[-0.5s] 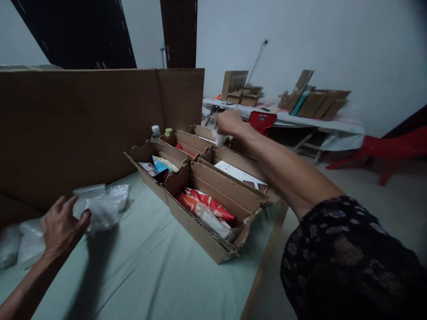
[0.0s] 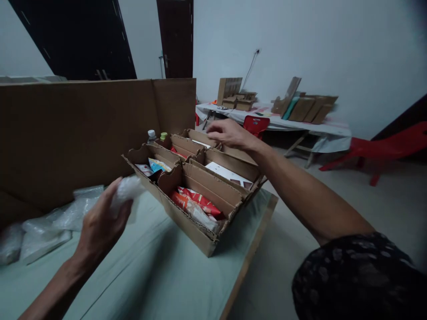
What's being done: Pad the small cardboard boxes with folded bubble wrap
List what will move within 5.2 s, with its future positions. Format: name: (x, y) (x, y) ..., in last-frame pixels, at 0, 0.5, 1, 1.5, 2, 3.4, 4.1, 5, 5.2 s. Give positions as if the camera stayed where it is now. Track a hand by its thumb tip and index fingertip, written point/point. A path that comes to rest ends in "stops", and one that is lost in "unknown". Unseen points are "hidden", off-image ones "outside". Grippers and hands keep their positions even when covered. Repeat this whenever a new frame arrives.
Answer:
small rolled bubble wrap piece: (127, 192) (89, 276) (5, 216) hidden hidden hidden hidden hidden hidden
bubble wrap sheet: hidden hidden (97, 191) (85, 203) (48, 232) stops
left hand: (130, 203)/(122, 180) (88, 275)/(80, 257) (17, 221)/outside (46, 255)/(30, 246) (40, 260)/(25, 251) outside outside outside outside
right hand: (207, 143)/(204, 144) (224, 142)/(226, 146) (63, 161)/(64, 161) (46, 222)/(42, 211) (55, 278)/(50, 273) (96, 234)/(71, 250) (106, 231)/(79, 244) (90, 243)/(65, 263) (62, 256)/(50, 269)

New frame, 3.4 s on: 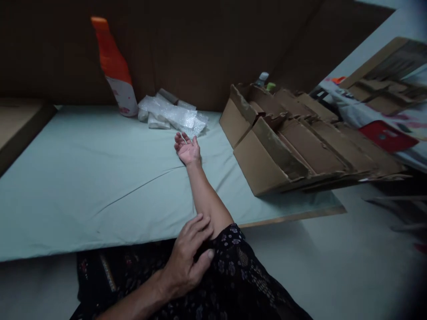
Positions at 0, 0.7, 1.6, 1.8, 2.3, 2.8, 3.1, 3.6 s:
small cardboard box with red snack packets: (270, 160) (270, 160) (270, 160) (270, 160) (275, 158) (209, 185) (191, 191) (158, 166)
left hand: (209, 249)/(215, 229) (197, 238)/(210, 229) (202, 242)/(213, 226) (218, 269)/(235, 261) (211, 265)/(222, 265) (147, 223)/(135, 202) (139, 223)/(119, 198) (138, 189)/(130, 188)
right hand: (194, 136)/(182, 134) (197, 138)/(186, 134) (192, 138)/(182, 138) (192, 130)/(187, 132) (287, 155)/(291, 162) (224, 214)/(214, 218) (263, 214)/(256, 197) (198, 182)/(194, 159)

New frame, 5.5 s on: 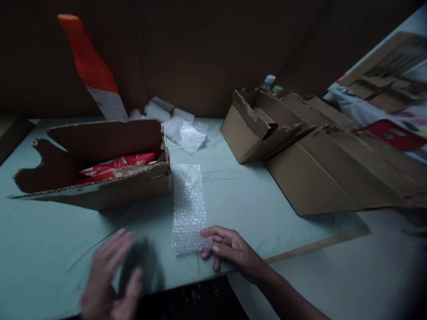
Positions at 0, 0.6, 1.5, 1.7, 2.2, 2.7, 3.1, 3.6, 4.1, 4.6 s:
small cardboard box with red snack packets: (107, 169) (107, 169) (107, 169) (107, 169) (107, 169) (107, 169) (107, 169) (123, 170) (125, 167) (168, 160)
bubble wrap sheet: (189, 208) (187, 206) (195, 240) (197, 236) (196, 237) (199, 246) (176, 166) (117, 183) (128, 176) (128, 176)
left hand: (150, 271)/(149, 241) (173, 229)/(175, 212) (179, 257)/(187, 236) (181, 245)/(185, 227) (179, 239)/(184, 219) (179, 258)/(196, 233) (90, 206)/(83, 182) (85, 205)/(90, 196) (82, 211)/(62, 188) (110, 195)/(110, 176)
right hand: (210, 243)/(200, 235) (207, 246)/(198, 233) (205, 253)/(198, 246) (207, 255)/(201, 241) (204, 236)/(201, 223) (203, 251)/(195, 239) (192, 174)/(184, 166) (131, 173)/(137, 178) (177, 171)/(173, 153) (192, 175)/(194, 165)

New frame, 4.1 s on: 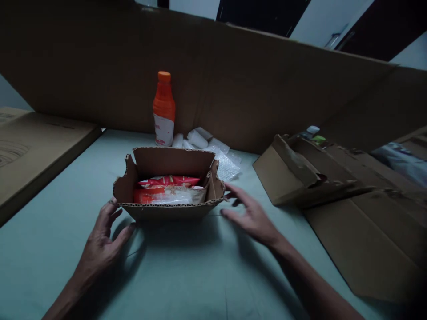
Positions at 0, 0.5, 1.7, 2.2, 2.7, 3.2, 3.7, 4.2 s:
small cardboard box with red snack packets: (170, 187) (215, 191) (112, 172) (88, 142) (67, 116) stops
small cardboard box with blue snack packet: (294, 171) (294, 171) (294, 171) (294, 171) (294, 171) (294, 171) (294, 173) (315, 250)
left hand: (131, 220)/(121, 195) (166, 214)/(163, 195) (97, 209)/(57, 183) unknown
right hand: (222, 205)/(219, 185) (235, 212)/(236, 201) (147, 178)/(151, 156) (128, 184)/(122, 176) (130, 182)/(123, 177) (144, 191)/(143, 183) (310, 179)/(306, 176) outside/(419, 304)

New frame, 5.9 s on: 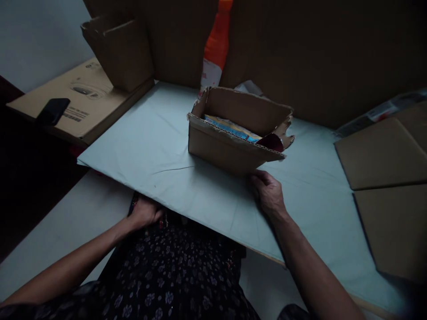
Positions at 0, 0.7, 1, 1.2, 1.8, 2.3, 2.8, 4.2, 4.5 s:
small cardboard box with blue snack packet: (239, 132) (224, 129) (213, 121) stops
bubble wrap sheet: (269, 124) (269, 124) (269, 124) (269, 124) (280, 166) (256, 206) (252, 198) (244, 195) (242, 205)
right hand: (251, 177)/(249, 172) (241, 170)/(245, 153) (253, 157)/(253, 141) (266, 143)/(267, 133) (276, 198)/(269, 199) (289, 235)/(293, 220) (252, 232)/(249, 213) (246, 220)/(242, 211) (248, 218)/(246, 205)

